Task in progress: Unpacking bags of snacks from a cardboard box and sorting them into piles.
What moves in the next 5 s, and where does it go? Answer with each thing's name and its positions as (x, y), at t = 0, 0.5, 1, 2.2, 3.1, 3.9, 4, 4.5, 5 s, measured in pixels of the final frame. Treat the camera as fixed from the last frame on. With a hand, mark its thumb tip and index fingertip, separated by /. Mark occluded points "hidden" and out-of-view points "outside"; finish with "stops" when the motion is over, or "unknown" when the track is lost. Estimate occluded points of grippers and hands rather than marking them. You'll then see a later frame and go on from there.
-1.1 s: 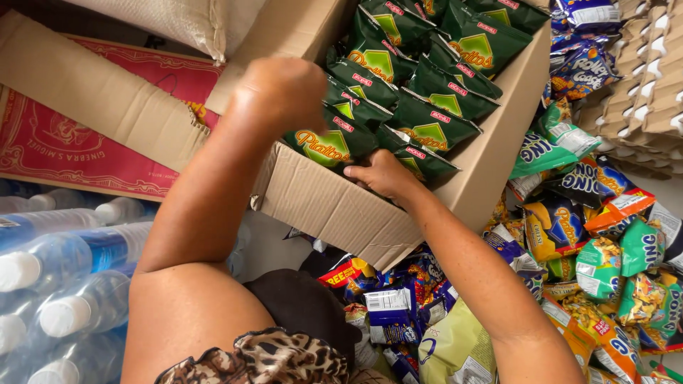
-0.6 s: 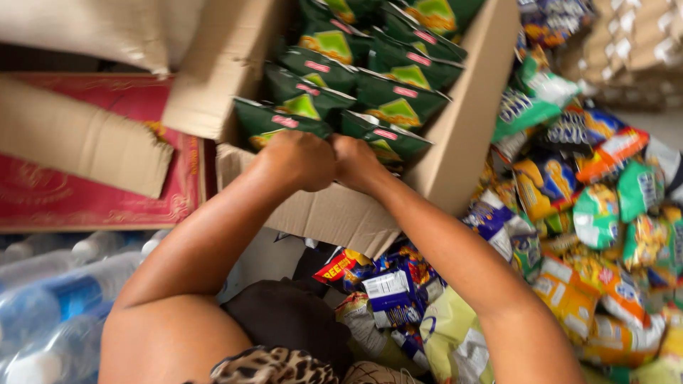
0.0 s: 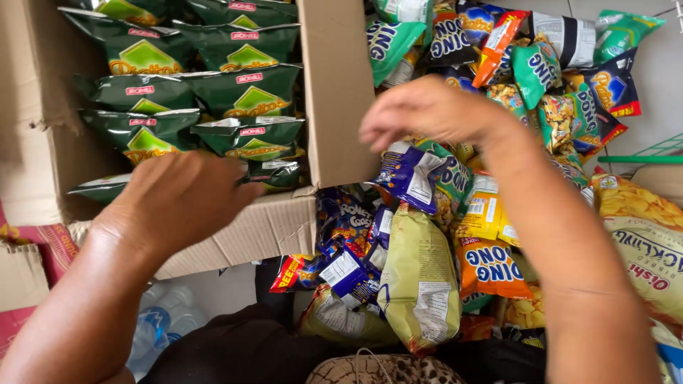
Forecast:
green Piattos bag: hidden hidden hidden (470, 142) (247, 138) (220, 170) (219, 168) (232, 171) (241, 141)
left hand: (256, 190)/(225, 188) (432, 160)/(430, 159) (430, 157)/(428, 155) (459, 95)/(429, 120) (196, 185)/(191, 131) (186, 198)/(185, 162) (184, 197)/(184, 168) (200, 186)/(181, 163) (249, 170)/(248, 113)
right hand: (380, 118)/(367, 130) (454, 151)/(455, 154) (446, 159)/(449, 159) (498, 171)/(507, 173) (288, 168)/(283, 139) (267, 176)/(288, 152) (267, 174)/(286, 157) (273, 150)/(277, 136) (495, 172)/(497, 151)

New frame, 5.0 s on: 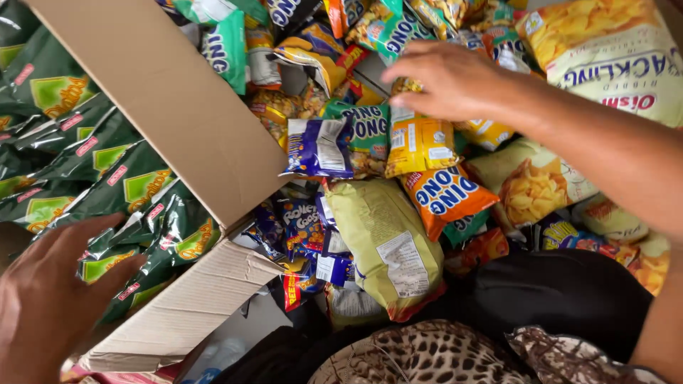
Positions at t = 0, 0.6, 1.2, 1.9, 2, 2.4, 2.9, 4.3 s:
open cardboard box: (96, 181) (96, 181) (96, 181) (96, 181) (96, 181) (96, 181) (96, 181) (86, 231)
large pale yellow snack bag: (384, 245) (384, 245) (384, 245) (382, 220) (383, 219) (384, 234) (385, 252) (385, 252)
orange Ding Dong bag: (448, 197) (445, 182) (348, 77) (345, 69) stops
yellow-orange snack bag: (419, 139) (419, 139) (321, 113) (294, 135) (294, 135) (294, 135) (294, 135) hidden
orange and silver snack bag: (488, 128) (468, 78) (474, 83) (503, 88) stops
left hand: (142, 262)/(109, 221) (439, 212)/(488, 162) (307, 115)/(325, 96) (350, 219)/(396, 191) (352, 199)/(386, 188) (355, 219)/(379, 209) (297, 274)/(314, 256) (63, 364)/(50, 365)
right hand: (396, 106)/(389, 81) (466, 101)/(441, 86) (482, 99)/(473, 98) (432, 136)/(395, 125) (440, 141)/(404, 127) (431, 99)/(434, 99) (444, 93)/(439, 89) (252, 193)/(245, 189)

